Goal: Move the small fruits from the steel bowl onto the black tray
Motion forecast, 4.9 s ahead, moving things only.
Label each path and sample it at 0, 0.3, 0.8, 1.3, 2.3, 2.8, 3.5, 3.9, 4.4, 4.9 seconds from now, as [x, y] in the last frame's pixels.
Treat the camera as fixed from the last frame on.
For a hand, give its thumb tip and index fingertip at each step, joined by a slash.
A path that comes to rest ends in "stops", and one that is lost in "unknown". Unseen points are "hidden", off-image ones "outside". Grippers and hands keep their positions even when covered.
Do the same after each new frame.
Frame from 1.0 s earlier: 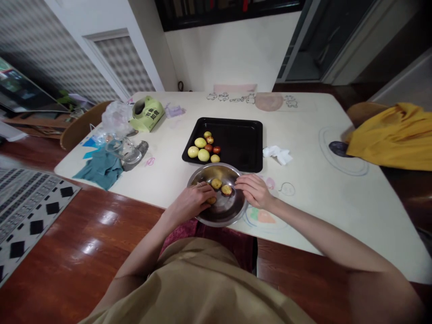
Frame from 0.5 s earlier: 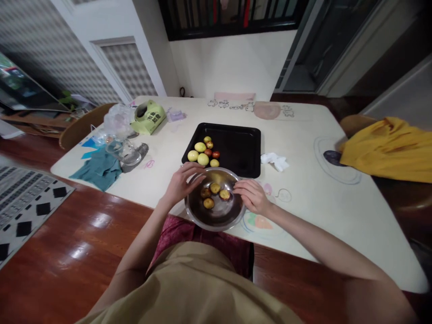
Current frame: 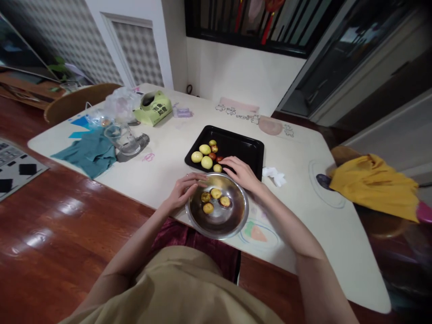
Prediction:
small yellow fruit: [217, 168] [218, 169] [223, 170] [225, 189] [216, 205] stops
small red fruit: [219, 159] [219, 159] [219, 159] [219, 159] [219, 159] [219, 159] [221, 162] [218, 193] [217, 205] [216, 216]
right hand: [224, 169]/[218, 166] [217, 168]/[213, 167] [222, 173]/[218, 170] [226, 195]/[218, 188] [215, 209]/[211, 208] [223, 156]/[220, 154] [221, 167]/[218, 160] [219, 199]/[212, 193] [216, 224]/[207, 228] [217, 216]/[212, 214]

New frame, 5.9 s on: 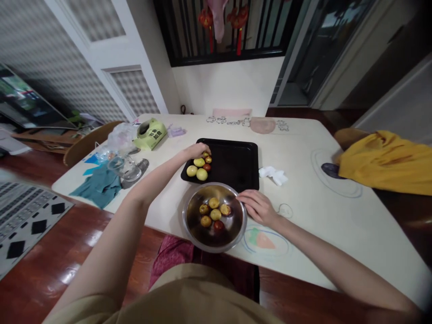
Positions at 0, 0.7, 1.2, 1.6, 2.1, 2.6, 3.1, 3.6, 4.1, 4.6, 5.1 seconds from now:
small yellow-green fruit: [205, 154] [217, 192] [226, 222] stops
small red-yellow fruit: [208, 159] [208, 159] [208, 159] [208, 159] [208, 159] [213, 160] [213, 197] [207, 228] [205, 225] stops
left hand: [203, 157]/[210, 157] [220, 198]/[225, 189] [228, 230]/[233, 223] [229, 226]/[234, 222] [210, 163]/[211, 156] [214, 163]/[216, 157] [218, 203]/[218, 193] [207, 233]/[216, 224] [206, 231]/[211, 228] [206, 222]/[212, 217] [209, 171]/[208, 164]

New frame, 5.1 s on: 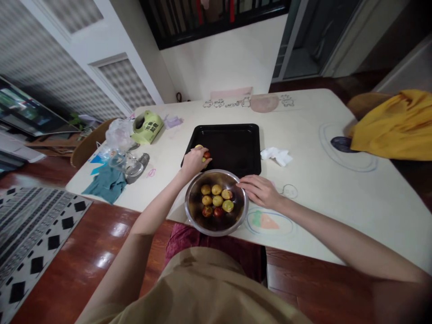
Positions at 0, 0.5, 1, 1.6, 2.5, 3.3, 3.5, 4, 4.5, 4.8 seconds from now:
small red fruit: [207, 155] [213, 158] [219, 179] [227, 214] stops
large yellow fruit: [202, 162] [202, 162] [202, 162] [202, 162] [202, 162] [202, 163] [204, 163] [208, 159] [212, 180] [216, 189]
left hand: [209, 159]/[208, 153] [214, 163]/[216, 157] [221, 185]/[223, 175] [231, 221]/[235, 213] [210, 193]/[214, 189] [193, 186]/[203, 187] stops
right hand: [245, 190]/[236, 186] [244, 191]/[235, 186] [245, 190]/[235, 187] [245, 190]/[236, 187] [246, 189]/[236, 187] [205, 165]/[198, 164] [207, 166]/[199, 163] [211, 164]/[204, 158] [216, 185]/[206, 180] [220, 193]/[210, 190]

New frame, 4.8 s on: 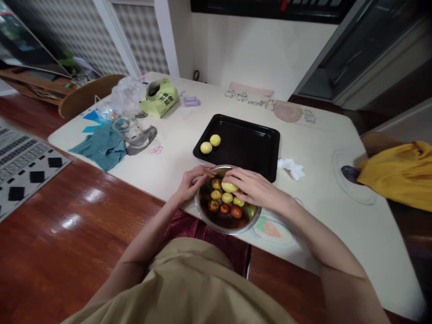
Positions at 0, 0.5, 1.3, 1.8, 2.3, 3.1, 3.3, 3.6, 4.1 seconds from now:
large pale yellow fruit: [206, 148] [206, 148] [206, 148] [206, 146] [223, 162] [238, 195] stops
left hand: [207, 176]/[215, 179] [206, 176]/[215, 179] [203, 158]/[207, 151] [205, 153]/[211, 140] [228, 170]/[226, 154] [245, 205]/[251, 190] [244, 205]/[248, 189] [246, 207]/[247, 187] [218, 149]/[221, 138]
right hand: [232, 191]/[223, 185] [229, 194]/[217, 184] [260, 189]/[250, 183] [256, 194]/[243, 185] stops

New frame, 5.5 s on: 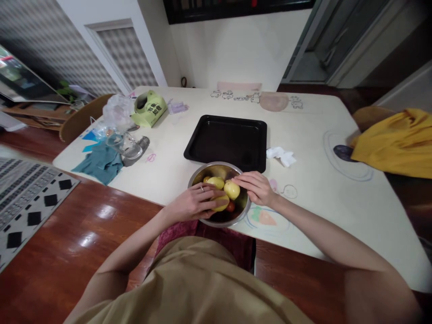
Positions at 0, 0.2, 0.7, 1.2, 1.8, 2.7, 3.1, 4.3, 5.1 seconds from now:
left hand: [215, 211]/[230, 205] [215, 208]/[229, 204] [215, 209]/[225, 198] [218, 211]/[225, 187] [218, 212]/[225, 187] [207, 199]/[215, 183] [188, 186]/[201, 178] [195, 195]/[209, 185] [206, 196]/[213, 177]
right hand: [246, 193]/[231, 181] [247, 193]/[232, 180] [249, 194]/[233, 182] [246, 201]/[231, 184] [246, 204]/[230, 181] [247, 201]/[232, 179] [251, 189]/[240, 170] [248, 212]/[238, 198] [243, 201]/[238, 203]

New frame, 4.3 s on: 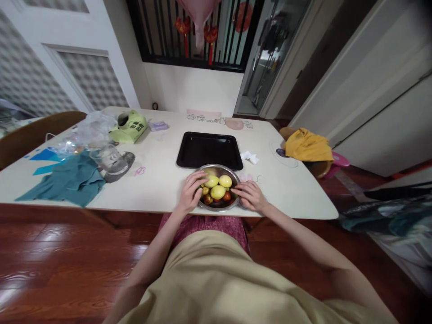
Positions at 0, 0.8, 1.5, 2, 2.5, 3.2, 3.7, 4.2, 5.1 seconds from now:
steel bowl: [217, 187] [217, 184] [212, 150] [215, 147] [221, 146] [236, 152] [218, 181] [213, 188] [214, 185]
large yellow fruit: [211, 181] [212, 177] [206, 146] hidden hidden hidden hidden hidden hidden
large pale yellow fruit: [225, 181] [225, 177] [215, 142] hidden hidden hidden hidden hidden hidden
large yellow fruit: [217, 192] [217, 188] [210, 152] [207, 151] hidden hidden hidden hidden hidden
left hand: [202, 190]/[210, 181] [209, 191]/[213, 174] [208, 159]/[205, 144] [207, 159]/[202, 144] [207, 160]/[202, 146] [201, 156]/[199, 144] [194, 154]/[191, 144] [189, 166]/[191, 160] [199, 183]/[205, 183]
right hand: [241, 199]/[231, 191] [236, 191]/[231, 195] [223, 151]/[225, 155] [221, 145]/[223, 148] [217, 134]/[221, 139] [241, 136]/[240, 143] [238, 184]/[232, 189] [227, 207]/[215, 210] [220, 157]/[218, 155]

